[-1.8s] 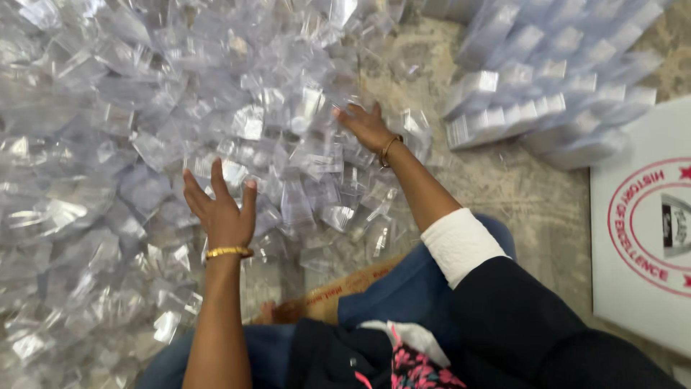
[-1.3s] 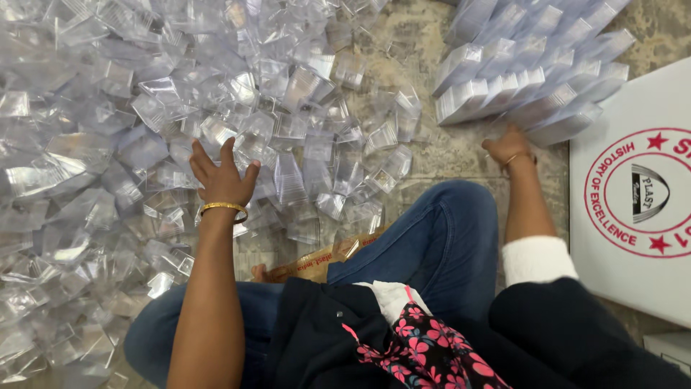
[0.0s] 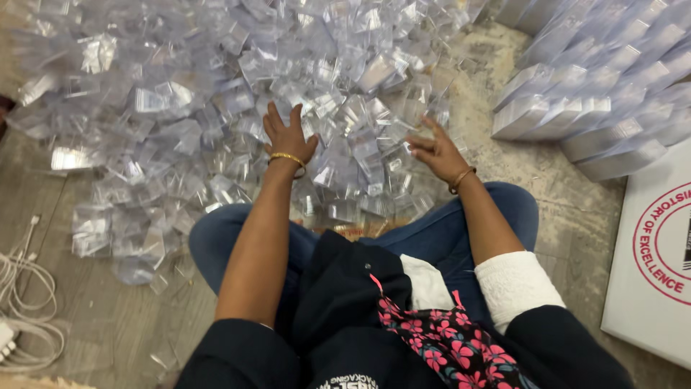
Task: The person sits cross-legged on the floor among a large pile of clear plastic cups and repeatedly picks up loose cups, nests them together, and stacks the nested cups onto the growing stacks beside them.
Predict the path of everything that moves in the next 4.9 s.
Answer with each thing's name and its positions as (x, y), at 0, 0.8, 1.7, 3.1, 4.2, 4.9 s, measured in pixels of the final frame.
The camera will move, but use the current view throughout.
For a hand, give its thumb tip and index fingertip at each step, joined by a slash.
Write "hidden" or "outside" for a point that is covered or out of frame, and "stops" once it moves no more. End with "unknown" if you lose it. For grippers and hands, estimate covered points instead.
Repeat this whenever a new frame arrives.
first stack of nested clear plastic cups: hidden hidden hidden hidden (288, 104) (311, 94)
left hand: (319, 137)/(300, 101) (422, 122)/(420, 69) (356, 125)/(348, 96) (322, 104)/(311, 80) (288, 77)/(271, 79) (309, 68)/(312, 75)
right hand: (409, 151)/(418, 108) (410, 204)/(413, 187) (405, 165)/(417, 148) (402, 155)/(400, 149) (340, 100)/(349, 89) (376, 125)/(379, 98)

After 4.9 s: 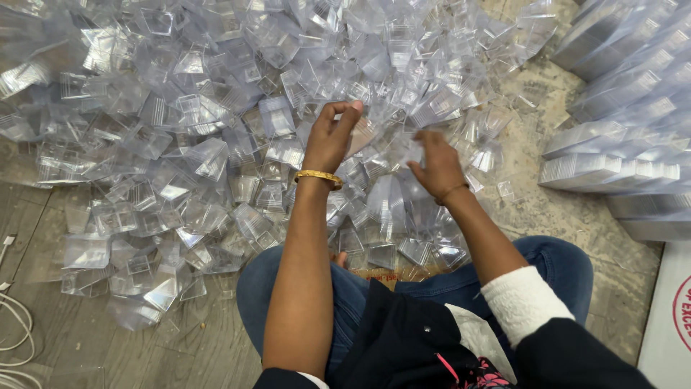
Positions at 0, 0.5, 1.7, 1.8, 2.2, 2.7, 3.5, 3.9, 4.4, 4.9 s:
first stack of nested clear plastic cups: (354, 130) (344, 129) (348, 136) (345, 135) (350, 140) (350, 140) (360, 169) (388, 200) (380, 179) (386, 200)
left hand: (360, 104)/(356, 108) (343, 101)/(330, 113) (348, 109)/(342, 127) (343, 108)/(336, 124) (349, 110)/(335, 124) (353, 114)/(338, 123) (373, 150)/(360, 147) (396, 196)/(408, 177) (387, 165)/(394, 141) (404, 191)/(413, 164)
right hand: (409, 162)/(417, 135) (380, 157)/(388, 152) (394, 122)/(398, 100) (397, 117)/(397, 109) (397, 116)/(397, 115) (366, 100)/(366, 95) (450, 172)/(431, 171) (423, 205)/(399, 209) (499, 186)/(499, 176) (432, 188)/(423, 178)

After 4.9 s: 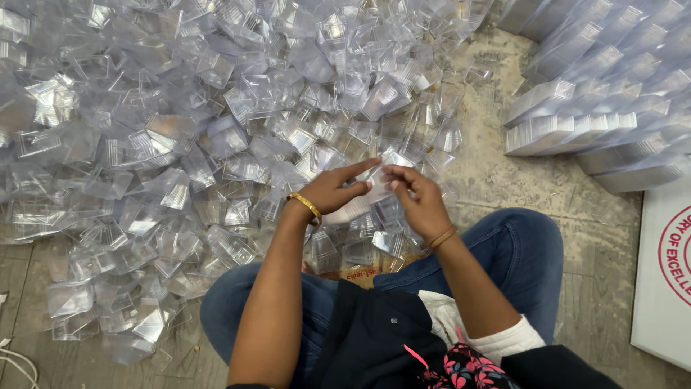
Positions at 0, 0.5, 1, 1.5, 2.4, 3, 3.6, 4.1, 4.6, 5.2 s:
first stack of nested clear plastic cups: (356, 197) (355, 180) (347, 176) (351, 178) (350, 179) (355, 175) (352, 168) (347, 166) (367, 186) (355, 147)
clear plastic cup: hidden hidden (439, 134) (454, 136) hidden hidden hidden hidden hidden hidden
left hand: (369, 185)/(377, 156) (357, 171)/(368, 149) (349, 168)/(361, 147) (353, 168)/(363, 147) (356, 144)/(365, 136) (358, 143)/(367, 135) (354, 137)/(362, 129) (349, 135)/(355, 124) (375, 160)/(382, 146) (331, 123)/(338, 95)
right hand: (400, 176)/(390, 168) (450, 133)/(452, 120) (449, 119)/(447, 115) (467, 123)/(461, 115) (463, 140)/(465, 137) (421, 150)/(429, 146) (427, 168)/(431, 144) (427, 168)/(434, 139) (428, 164)/(419, 154) (353, 193)/(370, 155)

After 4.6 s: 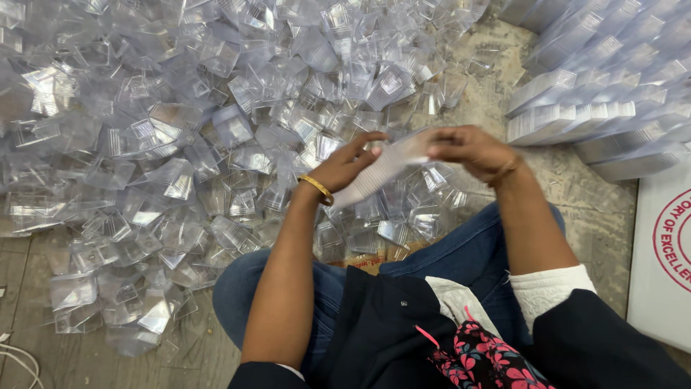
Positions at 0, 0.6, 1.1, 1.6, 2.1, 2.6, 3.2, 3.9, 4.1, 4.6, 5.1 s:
first stack of nested clear plastic cups: (373, 175) (362, 135) (338, 135) (380, 167) (507, 108) (515, 107) stops
left hand: (379, 149)/(384, 137) (337, 111)/(342, 84) (294, 105)/(330, 89) (341, 116)/(364, 111) (304, 123)/(303, 116) (281, 142)/(268, 126) (328, 183)/(303, 143) (394, 225)/(391, 217) (408, 280)/(411, 273) (358, 204)/(361, 188) (323, 161)/(322, 152)
right hand: (430, 154)/(421, 144) (357, 183)/(372, 146) (350, 197)/(382, 127) (376, 210)/(402, 143) (525, 95)/(542, 119) (419, 165)/(459, 121) (407, 193)/(427, 148) (429, 153)/(458, 124) (432, 152)/(455, 127) (427, 168)/(440, 147) (366, 201)/(367, 181)

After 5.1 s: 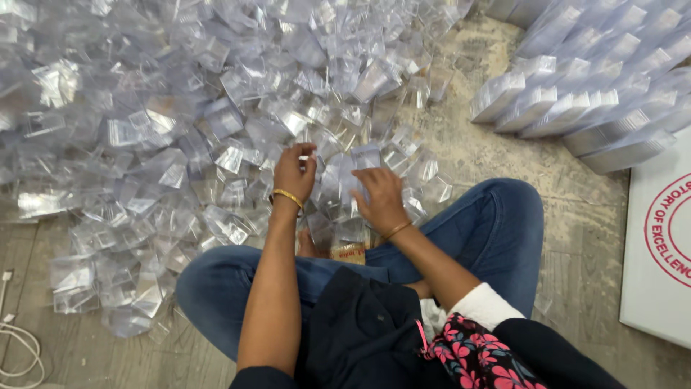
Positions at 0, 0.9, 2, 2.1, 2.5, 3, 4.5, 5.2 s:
second stack of nested clear plastic cups: hidden (367, 178) (358, 183) (363, 186) (372, 191) (350, 182) (373, 195) (378, 210)
clear plastic cup: hidden hidden (415, 161) (395, 173) hidden hidden hidden hidden
left hand: (314, 156)/(313, 146) (373, 188)/(373, 165) (365, 177)/(364, 167) (371, 180)/(371, 173) (375, 183)/(376, 179) (359, 170)/(352, 158) (373, 183)/(380, 179) (384, 193)/(391, 180)
right hand: (355, 193)/(355, 174) (402, 177)/(402, 156) (429, 177)/(432, 152) (410, 192)/(411, 166) (390, 204)/(390, 177) (455, 159)/(461, 138) (422, 155)/(429, 139) (405, 200)/(394, 185)

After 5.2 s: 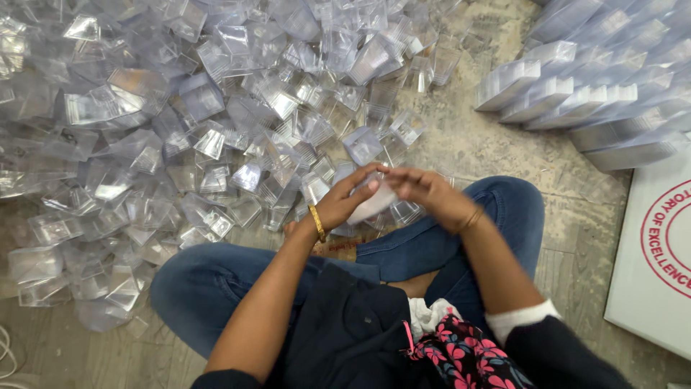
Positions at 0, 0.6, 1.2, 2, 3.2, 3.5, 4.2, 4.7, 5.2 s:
second stack of nested clear plastic cups: (370, 201) (328, 172) (299, 172) (348, 210) (356, 206) (346, 204) (352, 214) (361, 230) (354, 216)
clear plastic cup: hidden hidden hidden hidden (405, 204) (405, 204) (405, 204) (405, 204) (417, 180)
left hand: (378, 184)/(386, 169) (317, 144)/(323, 145) (290, 140)/(292, 149) (356, 188)/(352, 179) (352, 183)/(356, 175) (338, 175)/(342, 176) (352, 183)/(355, 175) (370, 198)/(378, 191) (356, 183)/(356, 181)
right hand: (399, 191)/(389, 173) (440, 128)/(439, 124) (452, 128)/(449, 126) (408, 172)/(402, 168) (430, 163)/(427, 162) (418, 172)/(421, 162) (445, 168)/(449, 161) (418, 194)/(413, 184) (431, 164)/(429, 161)

